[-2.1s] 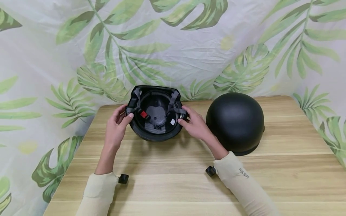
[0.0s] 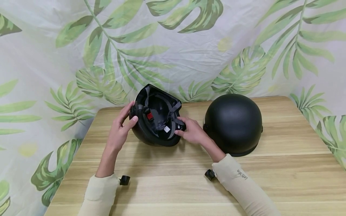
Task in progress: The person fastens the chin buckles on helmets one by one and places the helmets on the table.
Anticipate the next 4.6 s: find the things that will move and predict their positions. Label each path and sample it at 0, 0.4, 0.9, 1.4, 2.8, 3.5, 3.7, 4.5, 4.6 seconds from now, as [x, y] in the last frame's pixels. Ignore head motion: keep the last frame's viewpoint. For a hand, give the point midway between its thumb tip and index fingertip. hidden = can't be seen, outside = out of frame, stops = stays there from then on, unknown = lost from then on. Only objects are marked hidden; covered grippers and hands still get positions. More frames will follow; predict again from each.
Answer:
black helmet: [155, 116] [153, 118] [153, 118] [151, 121] [152, 122] [153, 121] [152, 120] stops
right hand: [170, 123] [167, 129] [167, 127] [164, 133] [143, 107] [144, 105] [146, 103] [153, 100] [154, 100]

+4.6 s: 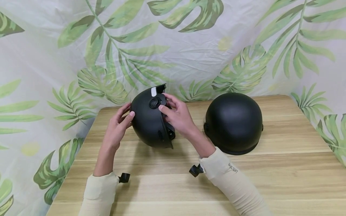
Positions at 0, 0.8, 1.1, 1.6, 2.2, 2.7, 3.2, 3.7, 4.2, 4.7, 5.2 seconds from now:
black helmet: [152, 118] [151, 116] [153, 116] [154, 115] [157, 116] [160, 116] [160, 115] [163, 115] [164, 115] [167, 115] [168, 116]
left hand: [128, 107] [128, 107] [129, 107] [129, 109] [133, 109] [134, 110] [134, 110] [136, 111] [138, 112] [140, 112] [141, 113]
right hand: [155, 99] [158, 100] [162, 100] [166, 100] [171, 101] [175, 101] [177, 102] [181, 102] [182, 102] [180, 103] [179, 106]

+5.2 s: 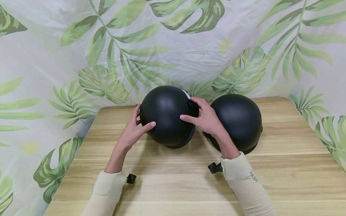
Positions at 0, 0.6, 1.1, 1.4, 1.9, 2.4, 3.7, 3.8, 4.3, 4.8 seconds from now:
black helmet: [169, 116] [165, 118] [161, 120] [162, 120] [166, 120] [167, 120] [169, 122] [170, 122] [166, 123] [161, 124]
right hand: [180, 107] [178, 108] [176, 109] [175, 110] [177, 111] [176, 111] [179, 116] [179, 115] [176, 115] [172, 117]

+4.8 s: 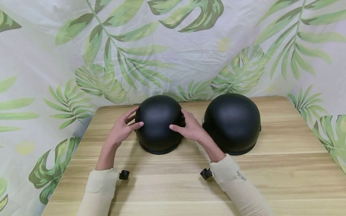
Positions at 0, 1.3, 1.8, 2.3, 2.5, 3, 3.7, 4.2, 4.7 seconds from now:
black helmet: [159, 124] [154, 126] [153, 126] [151, 126] stops
left hand: [135, 114] [131, 115] [131, 115] [128, 115] [127, 115] [125, 113] [138, 108] [160, 103] [176, 100]
right hand: [170, 117] [161, 116] [161, 116] [159, 116] [158, 116] [160, 117] [191, 111] [218, 108] [239, 106]

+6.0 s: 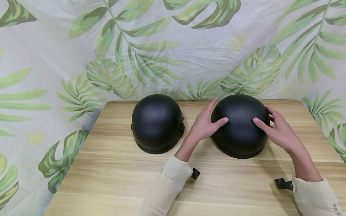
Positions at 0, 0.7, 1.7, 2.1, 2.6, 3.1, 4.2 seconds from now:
black helmet: [240, 126] [237, 126] [237, 125] [237, 123] [238, 122] [238, 122] [240, 118]
left hand: [214, 108] [213, 111] [212, 111] [213, 108] [212, 107] [213, 107] [211, 102]

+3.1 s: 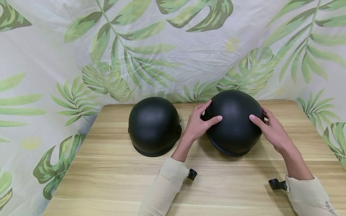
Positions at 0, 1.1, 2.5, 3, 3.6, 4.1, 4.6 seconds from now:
black helmet: [234, 123] [235, 119] [237, 116] [239, 115] [238, 116] [243, 117] [245, 119]
left hand: [209, 108] [206, 103] [209, 103] [211, 104] [213, 101] [218, 104] [224, 107]
right hand: [249, 110] [251, 109] [254, 108] [256, 108] [252, 108] [255, 107] [256, 106]

